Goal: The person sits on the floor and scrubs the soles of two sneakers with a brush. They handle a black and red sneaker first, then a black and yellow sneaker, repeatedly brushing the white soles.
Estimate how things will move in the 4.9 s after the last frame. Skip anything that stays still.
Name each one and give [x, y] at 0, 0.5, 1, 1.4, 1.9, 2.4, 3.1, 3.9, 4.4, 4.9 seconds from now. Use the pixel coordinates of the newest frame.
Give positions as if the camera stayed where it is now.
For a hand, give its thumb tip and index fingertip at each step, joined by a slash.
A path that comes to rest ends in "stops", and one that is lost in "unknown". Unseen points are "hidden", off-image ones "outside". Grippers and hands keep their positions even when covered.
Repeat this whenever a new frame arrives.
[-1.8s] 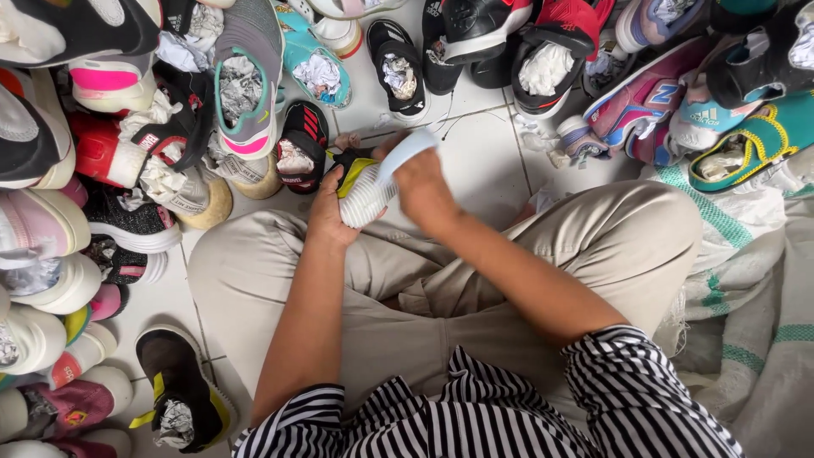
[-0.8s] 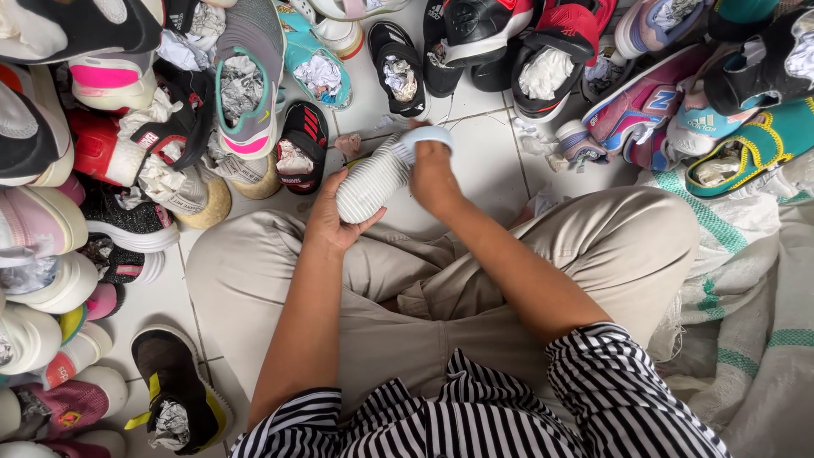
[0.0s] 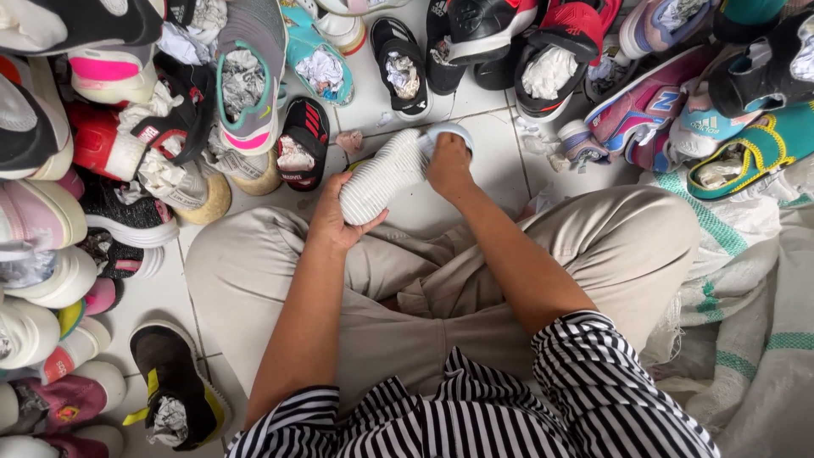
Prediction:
black and yellow sneaker with white sole: [383, 176] [389, 179] [391, 177] [397, 175] [373, 163] [369, 169] [382, 167] [391, 161] stops
light blue scrub brush: [444, 140] [454, 137] [453, 135] [465, 134] [406, 154] [402, 164] [437, 135] [382, 175] stops
left hand: [351, 171]/[359, 181] [356, 174]/[363, 185] [359, 172]/[368, 183] [397, 218]/[355, 153] [393, 187]/[366, 137] [383, 197]/[366, 146] [382, 197]/[360, 143] [378, 187]/[362, 145] stops
right hand: [438, 160]/[441, 143] [446, 160]/[452, 140] [449, 153]/[451, 138] [455, 149]/[461, 131] [393, 172]/[385, 141] [388, 174]/[368, 155] [427, 144]/[420, 134] [366, 186]/[345, 177] stops

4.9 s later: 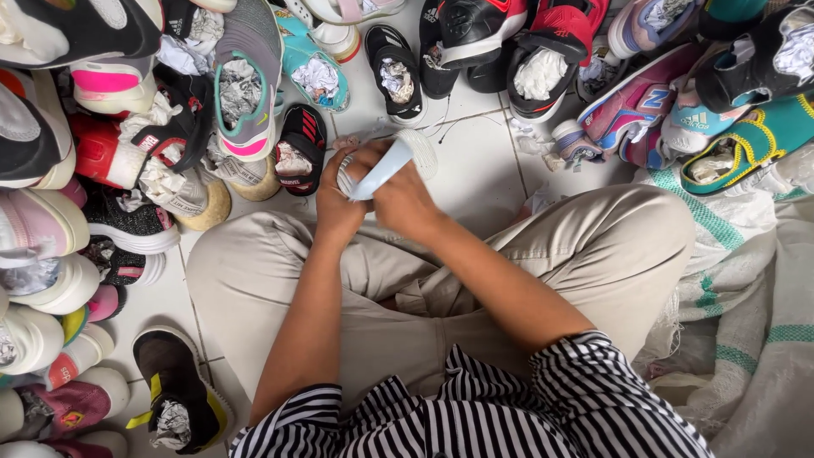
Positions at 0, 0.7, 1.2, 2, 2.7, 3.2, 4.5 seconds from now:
black and yellow sneaker with white sole: [384, 162] [389, 167] [363, 163] [385, 164] [383, 163] [370, 151] [390, 164]
light blue scrub brush: [379, 170] [446, 136] [400, 153] [453, 129] [458, 133] [420, 145] [394, 177]
left hand: [378, 191]/[357, 147] [377, 204]/[360, 148] [392, 182]/[364, 152] [395, 182]/[351, 166] [390, 175]/[351, 162] [377, 196]/[355, 157] [386, 196]/[368, 145]
right hand: [365, 180]/[341, 172] [440, 147]/[436, 135] [388, 169]/[373, 142] [444, 141]/[444, 131] [452, 146]/[453, 134] [417, 162]/[392, 127] [376, 190]/[368, 163]

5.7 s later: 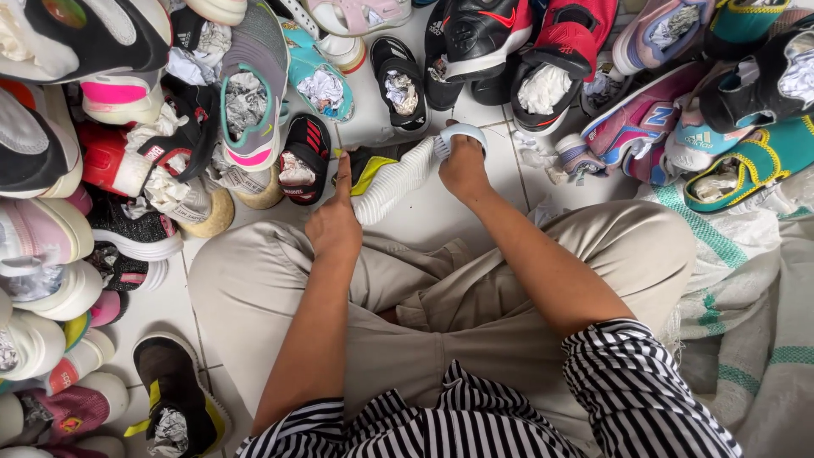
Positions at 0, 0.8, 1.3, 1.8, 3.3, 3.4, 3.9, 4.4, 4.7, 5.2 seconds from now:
black and yellow sneaker with white sole: [392, 179] [376, 177] [379, 181] [370, 186] [385, 163] [376, 164] [380, 164] [378, 174] [391, 175] [396, 180]
light blue scrub brush: [459, 141] [440, 142] [448, 133] [424, 163] [379, 215] [406, 174] [417, 166] [410, 169] [436, 161] [481, 116]
left hand: [342, 212]/[343, 157] [359, 178]/[341, 176] [362, 191]/[345, 177] [360, 192]/[348, 178] [327, 190]/[363, 178] [328, 188]/[350, 183] [333, 188]/[356, 185] [334, 192]/[358, 190] [349, 187]/[370, 186] [344, 186]/[371, 190]
right hand: [451, 158]/[451, 140] [434, 157]/[424, 117] [436, 135]/[422, 120] [403, 168]/[388, 161] [354, 226]/[340, 215] [387, 179]/[369, 169] [400, 167]/[386, 156] [379, 172]/[370, 161] [409, 156]/[400, 145] [473, 138]/[462, 105]

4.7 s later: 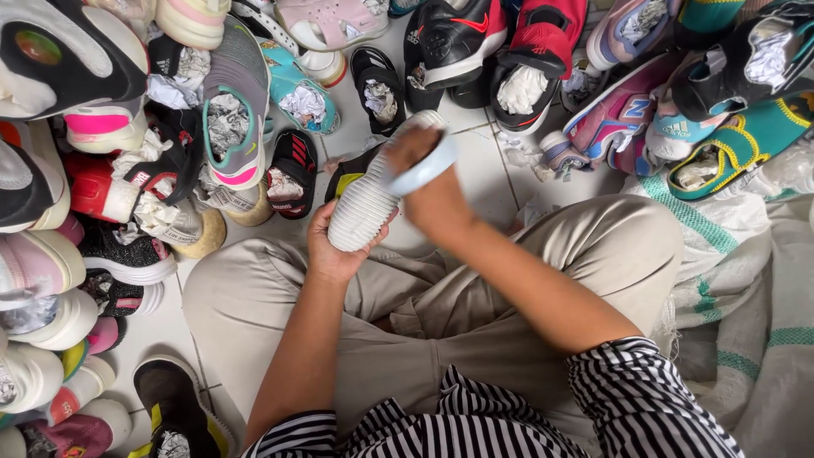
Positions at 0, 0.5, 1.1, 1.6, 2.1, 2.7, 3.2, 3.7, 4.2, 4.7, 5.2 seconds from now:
black and yellow sneaker with white sole: [378, 182] [383, 187] [361, 208] [375, 188] [373, 191] [376, 170] [379, 163] [376, 168] [381, 194] [387, 196] [377, 208]
light blue scrub brush: [421, 165] [463, 118] [389, 180] [440, 160] [427, 157] [376, 204] [368, 218] [371, 212] [442, 155] [450, 166] [435, 179]
left hand: [337, 196]/[358, 194] [332, 195]/[360, 198] [332, 199]/[358, 206] [342, 196]/[319, 184] [386, 220]/[346, 167] [372, 209]/[339, 171] [371, 211]/[335, 174] [362, 202]/[334, 176] [372, 237]/[372, 187] [352, 228]/[353, 173] [361, 196]/[343, 189]
right hand: [394, 162]/[385, 152] [458, 140]/[444, 109] [380, 190]/[364, 169] [434, 180]/[441, 163] [420, 172]/[423, 151] [351, 213]/[336, 198] [337, 229]/[329, 219] [347, 220]/[335, 211] [434, 173]/[440, 158] [423, 153]/[439, 161] [413, 155]/[433, 172]

